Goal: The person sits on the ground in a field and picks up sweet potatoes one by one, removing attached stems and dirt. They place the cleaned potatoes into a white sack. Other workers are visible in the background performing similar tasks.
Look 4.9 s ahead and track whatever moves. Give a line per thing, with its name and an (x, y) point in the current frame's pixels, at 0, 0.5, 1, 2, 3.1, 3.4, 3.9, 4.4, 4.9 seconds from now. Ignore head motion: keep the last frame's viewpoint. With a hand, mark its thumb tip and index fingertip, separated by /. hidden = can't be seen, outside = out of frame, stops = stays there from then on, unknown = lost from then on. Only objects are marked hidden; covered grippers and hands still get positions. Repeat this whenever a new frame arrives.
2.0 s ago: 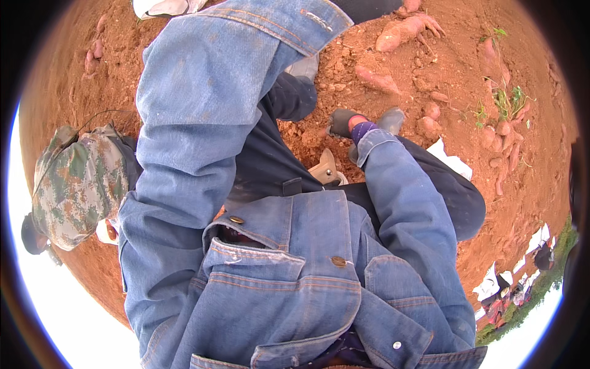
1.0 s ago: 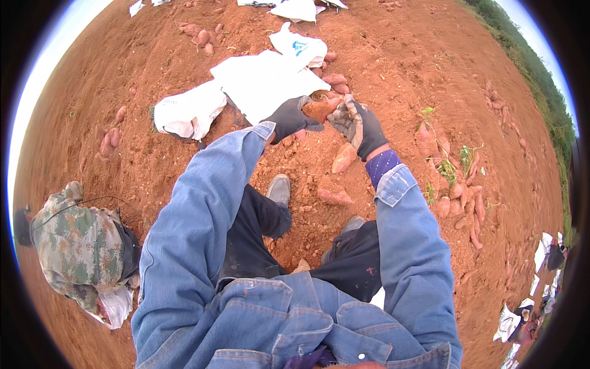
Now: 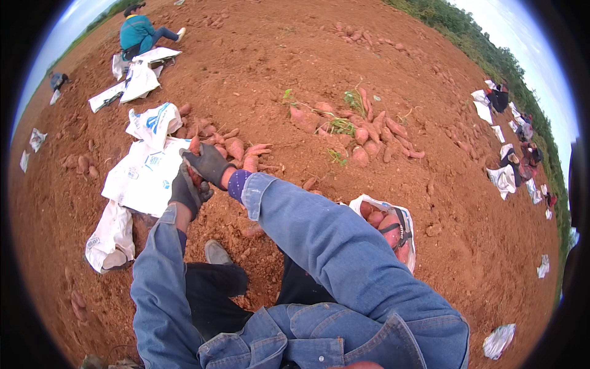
small tapered sweet potato: (195, 157) (201, 149) (196, 157) (185, 173) (198, 166) (198, 169) (205, 174) (176, 173) (226, 167)
left hand: (182, 160)/(196, 165) (188, 153)/(203, 161) (191, 142)/(196, 142) (180, 156)/(184, 162) (186, 154)/(191, 142) (198, 169)/(192, 154) (180, 150)/(186, 144) (159, 152)/(161, 161) (168, 159)/(168, 166)
right hand: (182, 156)/(191, 159) (195, 151)/(211, 149) (190, 164)/(200, 160) (181, 187)/(198, 177) (196, 181)/(201, 158) (196, 177)/(200, 161) (206, 157)/(202, 165) (176, 186)/(191, 176) (234, 181)/(239, 156)

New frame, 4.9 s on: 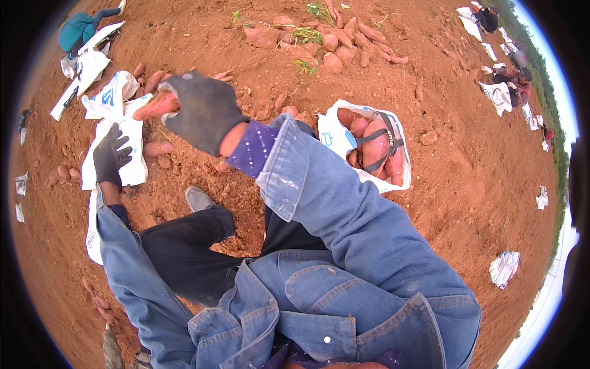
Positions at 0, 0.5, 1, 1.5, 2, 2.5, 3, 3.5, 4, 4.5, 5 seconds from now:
small tapered sweet potato: (157, 106) (363, 116) hidden hidden hidden hidden hidden hidden hidden hidden hidden
white sack with dark handles: (115, 152) (115, 152) (115, 152) (115, 152) (115, 152) (115, 152) (115, 152) (115, 152) (77, 163) (73, 167) (35, 264)
left hand: (115, 125)/(120, 131) (114, 123)/(121, 125) (212, 121)/(205, 123) (304, 219)/(304, 217) (301, 216)/(299, 212) (291, 206)/(285, 201) (198, 168)/(192, 164) (151, 173)/(148, 187) (150, 174)/(151, 174) (144, 170)/(147, 168) (96, 193)/(95, 191)
right hand: (168, 117)/(168, 90) (372, 119)/(374, 106) (285, 53)/(286, 56) (185, 83)/(189, 79) (233, 151)/(232, 132) (231, 166)/(238, 142) (228, 165)/(236, 146) (226, 168)/(233, 148) (227, 168)/(236, 149) (228, 167)/(236, 148) (220, 154)/(227, 140)

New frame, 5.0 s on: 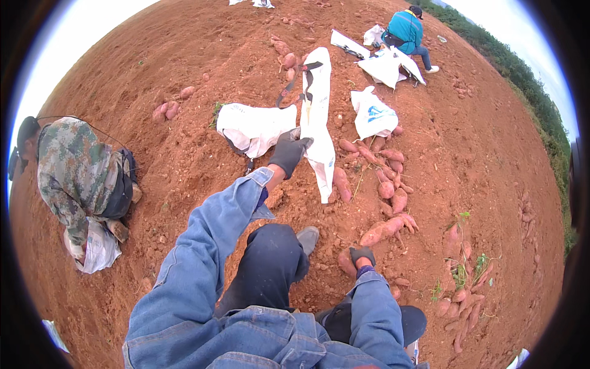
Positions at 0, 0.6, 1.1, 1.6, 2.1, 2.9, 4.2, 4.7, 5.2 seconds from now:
white sack with dark handles: (316, 120) (335, 202) (346, 211) (379, 191) (337, 173) (264, 198) (242, 185) (254, 181) (259, 194)
left hand: (311, 138)/(312, 136) (363, 223)/(347, 227) (368, 240)/(358, 229) (349, 174)/(341, 171) (277, 123)/(270, 125) (210, 198)/(205, 199) (186, 202)/(192, 198) (219, 179)/(222, 181) (210, 180)/(199, 178)
right hand: (350, 248)/(361, 248) (372, 193)/(369, 194) (387, 204)/(387, 198) (401, 214)/(401, 212) (394, 213)/(393, 215) (365, 235)/(370, 238) (371, 250)/(375, 248) (364, 250)/(371, 246) (353, 265)/(370, 258)

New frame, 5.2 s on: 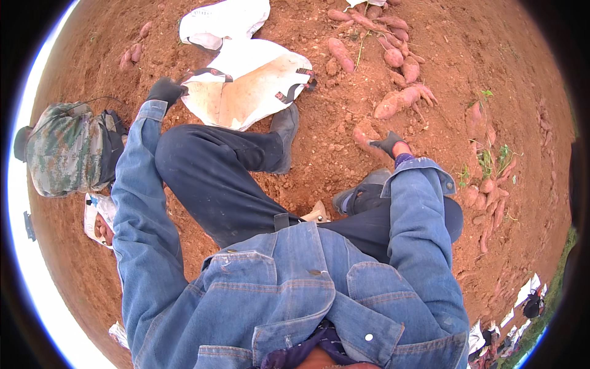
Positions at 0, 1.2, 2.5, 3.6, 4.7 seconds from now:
plump pointed sweet potato: (369, 138) (357, 140) (364, 133) (354, 121) (340, 136)
left hand: (186, 90)/(175, 93) (366, 188)/(357, 181) (369, 160)/(357, 152) (355, 100)/(360, 103) (343, 108)/(352, 106)
right hand: (371, 143)/(388, 135) (357, 143)/(377, 134) (356, 142)/(373, 132) (365, 123)/(376, 118) (356, 119)/(365, 114)

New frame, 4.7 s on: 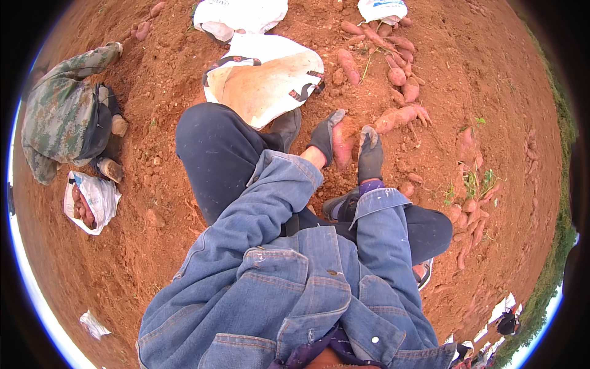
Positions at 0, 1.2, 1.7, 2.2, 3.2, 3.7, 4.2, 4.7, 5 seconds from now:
plump pointed sweet potato: (344, 144) (343, 132) (343, 134) (345, 139) (339, 126) (298, 87) (237, 77) stops
white sack with dark handles: (263, 78) (263, 78) (263, 78) (263, 78) (263, 78) (263, 77) (252, 66) (262, 65) (248, 61)
left hand: (349, 118)/(357, 117) (333, 107)/(345, 111) (340, 110)/(357, 108) (349, 118)/(359, 113) (350, 115)/(342, 97) (223, 38)/(213, 38) (217, 41)/(208, 41) (255, 31)/(245, 30) (331, 94)/(331, 74)
right hand: (360, 130)/(367, 127) (368, 115)/(355, 115) (367, 116)/(361, 116) (365, 121)/(359, 116) (346, 121)/(345, 121) (294, 86)/(302, 81) (287, 125)/(286, 122) (300, 129)/(296, 130) (314, 136)/(313, 142)

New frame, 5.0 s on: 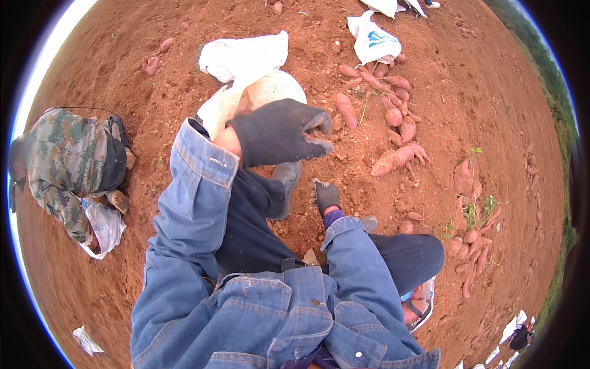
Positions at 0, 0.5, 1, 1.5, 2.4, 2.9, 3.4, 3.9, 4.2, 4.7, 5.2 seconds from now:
long thick sweet potato: (347, 111) (347, 111) (344, 107) (342, 159) (345, 186) (333, 187) (332, 188) (335, 178) (336, 185) (339, 170) (334, 166)
left hand: (324, 151)/(324, 131) (338, 242)/(350, 223) (318, 198)/(326, 179) (333, 227)/(343, 196) (353, 168)/(328, 152) (343, 163)/(324, 167) (338, 155)/(336, 159) (332, 146)/(338, 148) (334, 149)/(344, 152) (343, 144)/(340, 143) (331, 137)/(332, 133)
right hand: (314, 182)/(313, 187) (348, 142)/(359, 136) (339, 121)/(357, 116) (333, 161)/(345, 169) (344, 189)/(344, 188) (331, 191)/(338, 190) (342, 182)/(342, 184) (332, 176)/(345, 162) (346, 167)/(344, 168) (330, 180)/(345, 164) (327, 179)/(336, 171)

